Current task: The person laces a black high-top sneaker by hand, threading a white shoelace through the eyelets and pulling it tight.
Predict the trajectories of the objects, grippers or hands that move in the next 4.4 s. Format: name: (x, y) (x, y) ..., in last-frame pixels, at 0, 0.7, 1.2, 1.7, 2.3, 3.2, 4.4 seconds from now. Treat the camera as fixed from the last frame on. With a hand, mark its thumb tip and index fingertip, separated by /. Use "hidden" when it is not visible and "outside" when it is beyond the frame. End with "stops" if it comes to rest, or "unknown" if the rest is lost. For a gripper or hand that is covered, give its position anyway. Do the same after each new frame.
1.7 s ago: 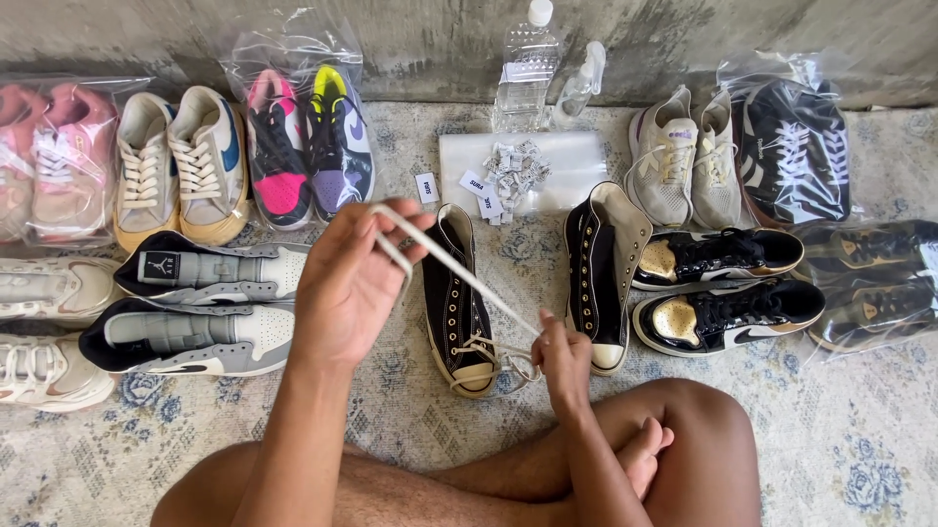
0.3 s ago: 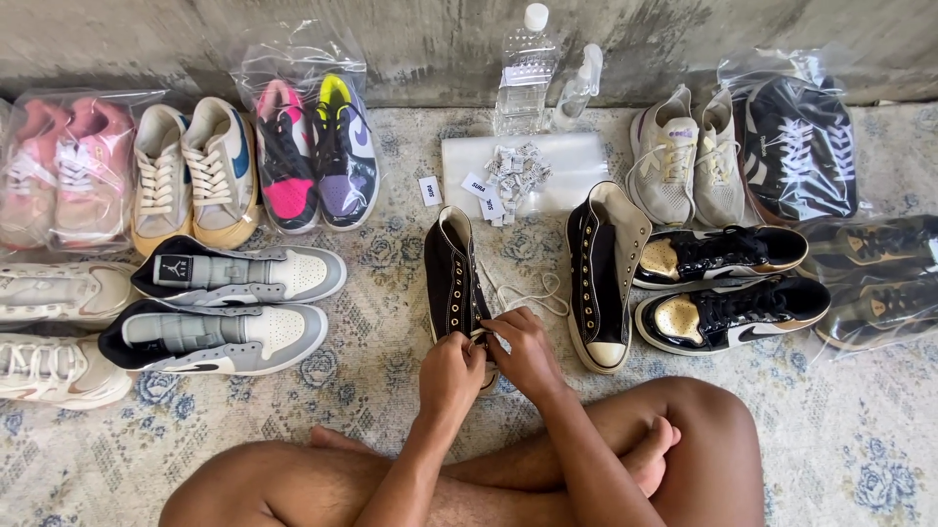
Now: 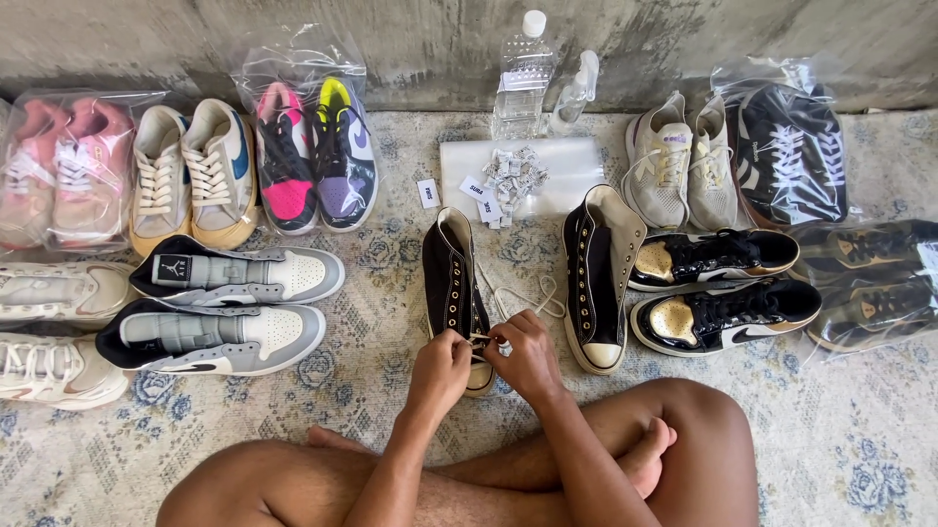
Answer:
white shoelace: (492, 325) (484, 349) (474, 370) (477, 360) (462, 350) (455, 346) (450, 342)
left hand: (466, 349)/(469, 358) (484, 369)/(467, 365) (449, 386)/(452, 390) (427, 321)/(424, 338) (383, 305)/(378, 310) (375, 270)/(367, 279) (339, 255)/(331, 267)
right hand: (496, 340)/(493, 338) (492, 358)/(486, 333) (490, 364)/(490, 359) (508, 403)/(506, 380) (515, 391)/(521, 385) (521, 399)/(518, 397) (503, 374)/(497, 379)

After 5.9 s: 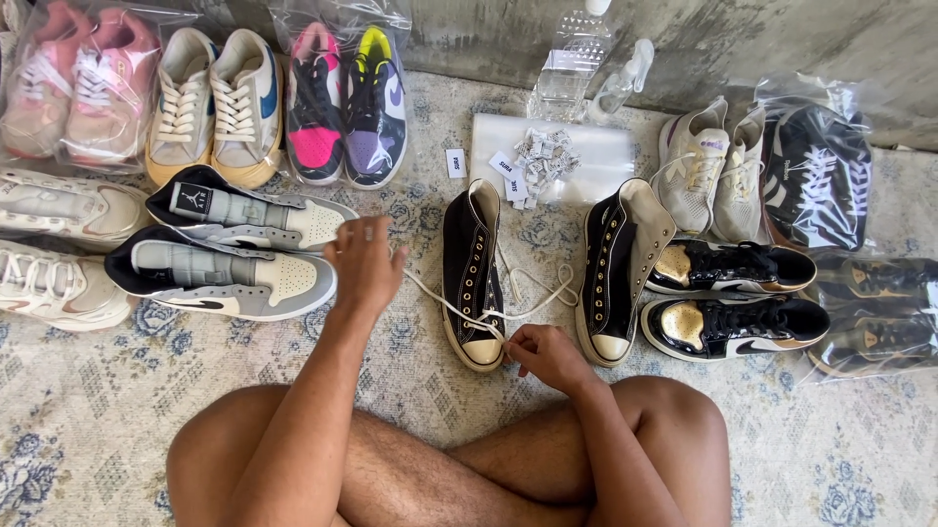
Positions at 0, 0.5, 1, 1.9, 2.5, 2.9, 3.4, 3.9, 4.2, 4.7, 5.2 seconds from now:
white shoelace: (485, 321) (510, 315) (510, 316) (510, 321) (503, 321) (494, 323) stops
left hand: (404, 245)/(392, 225) (496, 331)/(496, 331) (495, 328)/(481, 328) (502, 337)/(494, 333) (488, 320)/(481, 323) (458, 314)/(447, 316) (454, 303)/(445, 302) (455, 302)/(446, 301) (455, 301)/(445, 302) (452, 306)/(442, 306) (449, 306)/(438, 306)

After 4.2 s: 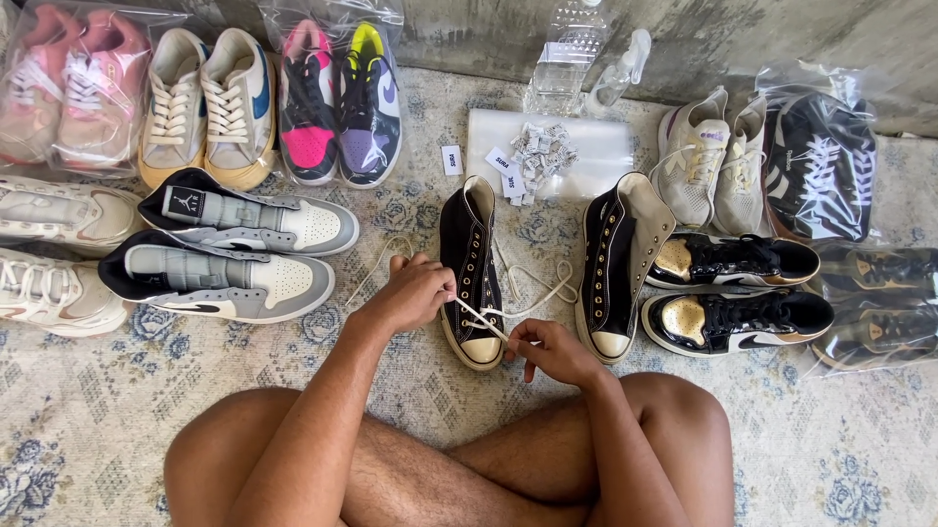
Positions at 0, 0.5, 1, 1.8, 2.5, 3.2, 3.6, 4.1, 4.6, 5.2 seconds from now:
left hand: (450, 300)/(439, 300) (447, 304)/(436, 305) (443, 304)/(432, 305) (444, 307)/(433, 307) (437, 307)/(429, 309) (440, 303)/(435, 305) (437, 307)/(430, 308) (437, 311)/(431, 312) (434, 315)/(430, 318) (443, 312)/(438, 312)
right hand: (516, 345)/(511, 349) (514, 344)/(510, 348) (514, 343)/(510, 347) (524, 351)/(523, 351) (523, 350)/(525, 351) (523, 352)/(522, 355) (525, 356)/(526, 359) (522, 360)/(521, 360) (521, 359)/(519, 359) (524, 364)/(529, 352)

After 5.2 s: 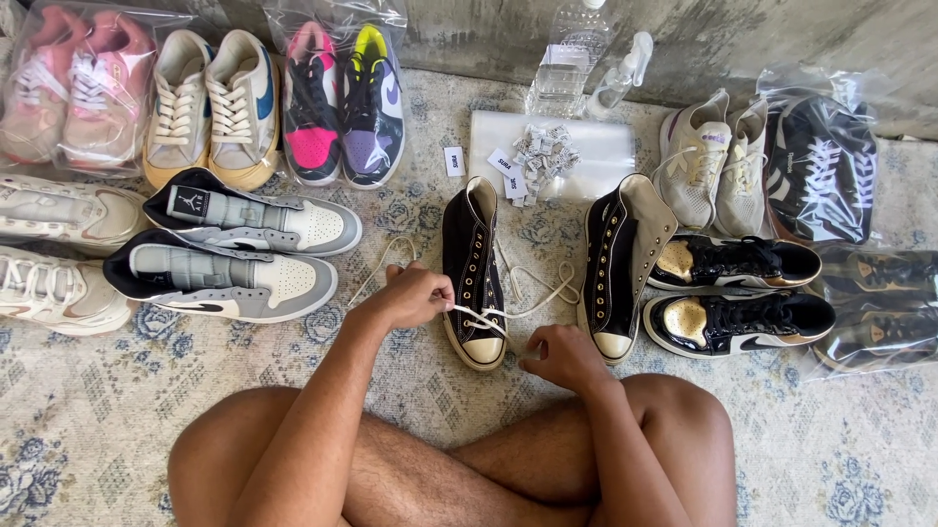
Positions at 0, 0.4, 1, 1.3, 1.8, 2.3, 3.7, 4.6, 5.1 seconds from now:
white shoelace: (487, 319) (495, 314) (496, 319) (492, 322) (485, 319) (501, 327) (496, 324) (505, 304) (501, 297)
left hand: (446, 310)/(441, 310) (480, 319)/(475, 320) (468, 312)/(462, 317) (445, 298)/(442, 303) (387, 249)/(393, 246) (474, 330)/(489, 320) (460, 300)/(472, 295) (439, 307)/(448, 301) (443, 304)/(454, 297)
right hand: (527, 362)/(532, 350) (491, 326)/(485, 298) (532, 342)/(535, 342) (554, 362)/(558, 363) (551, 369)/(558, 377) (512, 348)/(519, 307) (513, 347)/(510, 350) (475, 333)/(473, 311) (478, 323)/(475, 311)

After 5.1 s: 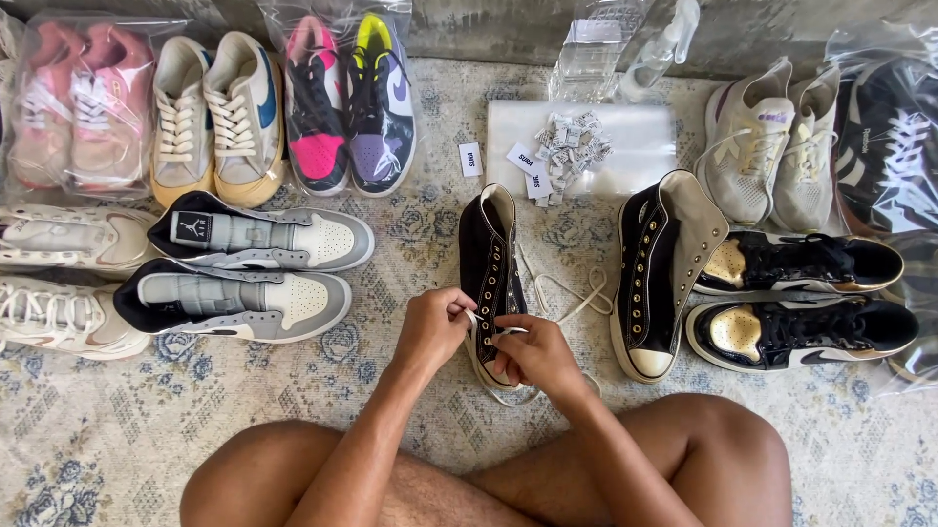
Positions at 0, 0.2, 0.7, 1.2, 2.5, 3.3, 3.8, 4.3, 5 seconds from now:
white shoelace: (528, 310) (529, 309) (502, 334) (516, 316) (514, 323) (485, 325) (507, 322) stops
left hand: (463, 319)/(475, 311) (467, 323)/(477, 315) (468, 328)/(480, 321) (491, 316)/(476, 312) (487, 318)/(478, 292) (328, 254)/(322, 243) (474, 338)/(478, 327) (476, 332)/(474, 329) (469, 326)/(464, 326)
right hand: (501, 342)/(499, 324) (507, 338)/(498, 327) (513, 334)/(493, 322) (501, 332)/(493, 332) (538, 325)/(538, 328) (538, 321)/(537, 323) (527, 324)/(533, 309) (520, 319)/(523, 320) (536, 322)/(538, 323)

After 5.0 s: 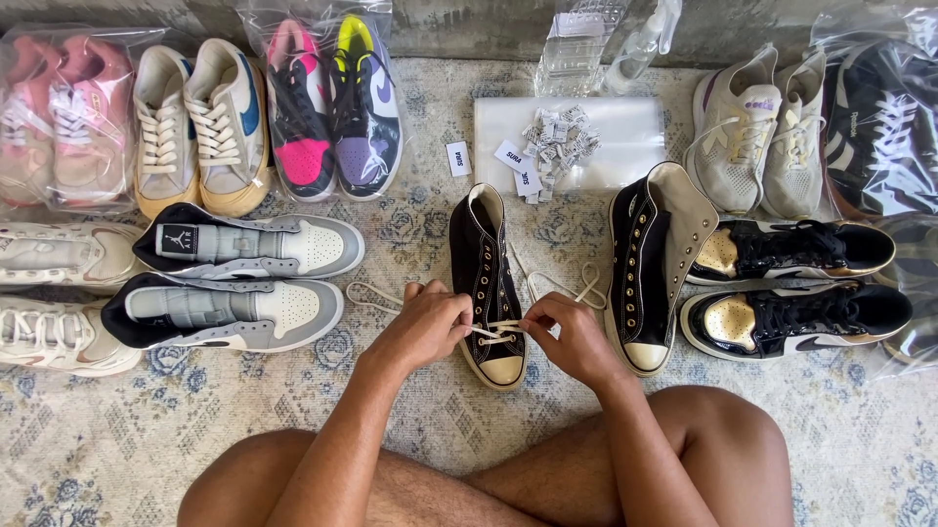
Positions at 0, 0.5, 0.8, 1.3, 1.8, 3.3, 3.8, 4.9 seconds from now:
white shoelace: (498, 328) (496, 330) (502, 327) (498, 329) (494, 329) (498, 325) (499, 327) (528, 325)
left hand: (460, 332)/(455, 332) (461, 329)/(488, 306) (463, 329)/(484, 306) (464, 332)/(485, 304) (463, 334)/(482, 313) (464, 334)/(479, 317) (466, 332)/(475, 321) (462, 336)/(472, 326)
right hand: (527, 326)/(528, 327) (519, 328)/(512, 324) (538, 324)/(534, 322) (521, 334)/(530, 319) (513, 329)/(515, 328) (527, 318)/(523, 316) (528, 323)/(529, 320) (618, 280)/(608, 275)

